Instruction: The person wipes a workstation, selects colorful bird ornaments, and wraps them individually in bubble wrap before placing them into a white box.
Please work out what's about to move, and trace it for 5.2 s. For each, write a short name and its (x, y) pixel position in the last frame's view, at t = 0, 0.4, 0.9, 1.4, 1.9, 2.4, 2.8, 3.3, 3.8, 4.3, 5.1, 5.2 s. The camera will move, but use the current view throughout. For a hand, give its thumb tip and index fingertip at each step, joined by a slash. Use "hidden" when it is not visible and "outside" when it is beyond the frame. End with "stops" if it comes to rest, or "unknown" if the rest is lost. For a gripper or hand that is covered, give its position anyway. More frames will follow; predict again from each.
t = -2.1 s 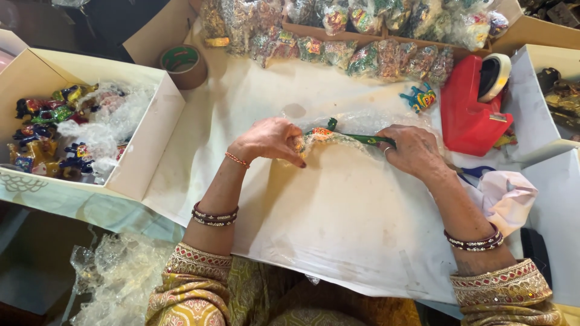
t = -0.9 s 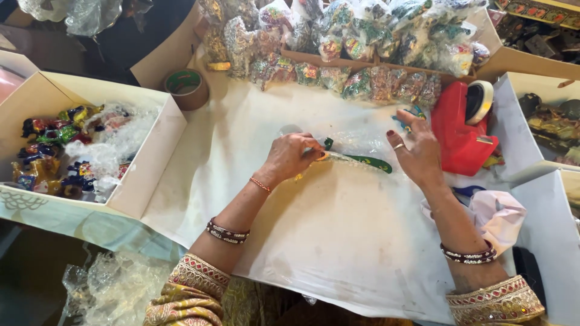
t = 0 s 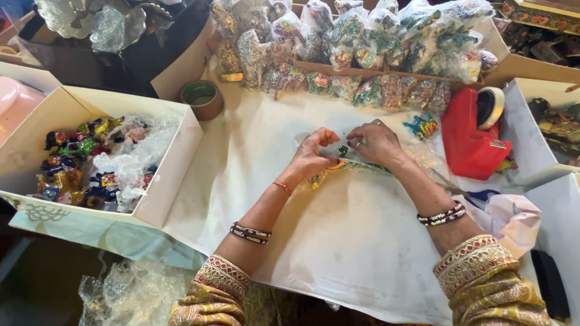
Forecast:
clear bubble wrap sheet: (354, 157) (352, 155) (354, 159) (355, 157) (353, 158) (352, 159) (355, 158) (363, 156) (364, 158) (365, 161) stops
left hand: (338, 163)/(336, 141) (338, 162)/(338, 136) (338, 159)/(338, 146) (336, 158)/(336, 146) (335, 158)/(335, 154) (331, 157)/(337, 153) (342, 165)/(353, 150) (341, 163)/(340, 160) (340, 165)/(340, 163) (341, 165)/(338, 161) stops
right hand: (350, 144)/(349, 135) (356, 145)/(354, 141) (360, 158)/(357, 154) (360, 162)/(358, 158) (359, 161)/(359, 158) (355, 163)/(355, 160) (360, 165)/(354, 161) (393, 141)/(390, 139) (384, 157)/(382, 135) (390, 169)/(389, 165) (381, 171)/(388, 173) (381, 171)/(388, 170)

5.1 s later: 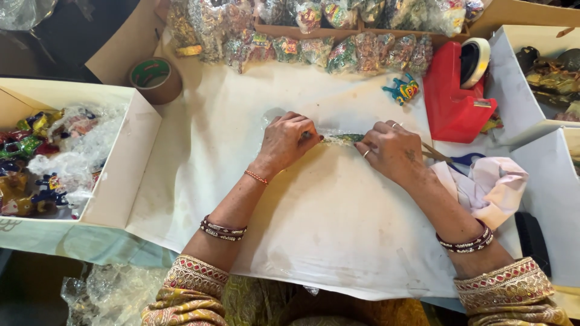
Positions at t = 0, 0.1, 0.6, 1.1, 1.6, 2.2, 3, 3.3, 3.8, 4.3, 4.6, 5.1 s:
green and orange bird ornament: (333, 139) (332, 138) (331, 139) (332, 138) (333, 139) (332, 138) (329, 139) (325, 140) (318, 144) stops
clear bubble wrap sheet: (342, 139) (341, 138) (339, 138) (341, 137) (343, 138) (342, 136) (335, 138) (333, 138) stops
left hand: (319, 138)/(308, 137) (318, 137)/(308, 137) (319, 138)/(320, 128) (319, 136)/(315, 136) (321, 137)/(315, 138) (321, 138)/(319, 136) (320, 139)/(319, 137) (317, 135)/(321, 133) (283, 147)/(271, 141) (283, 121)/(284, 100) (337, 154)/(343, 131) (347, 142)/(343, 140)
right hand: (359, 145)/(367, 147) (359, 145)/(367, 143) (360, 142)/(362, 134) (364, 141)/(364, 135) (374, 131)/(372, 119) (405, 124)/(389, 118) (357, 142)/(349, 134) (360, 143)/(351, 135) stops

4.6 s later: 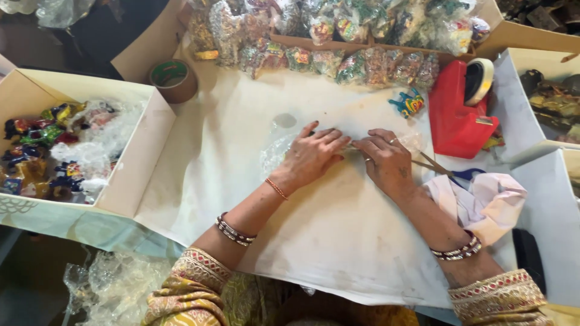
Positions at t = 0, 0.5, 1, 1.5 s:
green and orange bird ornament: (324, 149) (322, 147) (305, 143) (304, 141)
clear bubble wrap sheet: (339, 148) (337, 147) (323, 144) (321, 137)
left hand: (341, 160)/(348, 137) (351, 149)/(348, 147) (326, 140)/(322, 140) (325, 140)/(331, 133)
right hand: (368, 152)/(356, 142) (367, 150)/(359, 142) (359, 150)/(365, 120) (377, 140)/(375, 133)

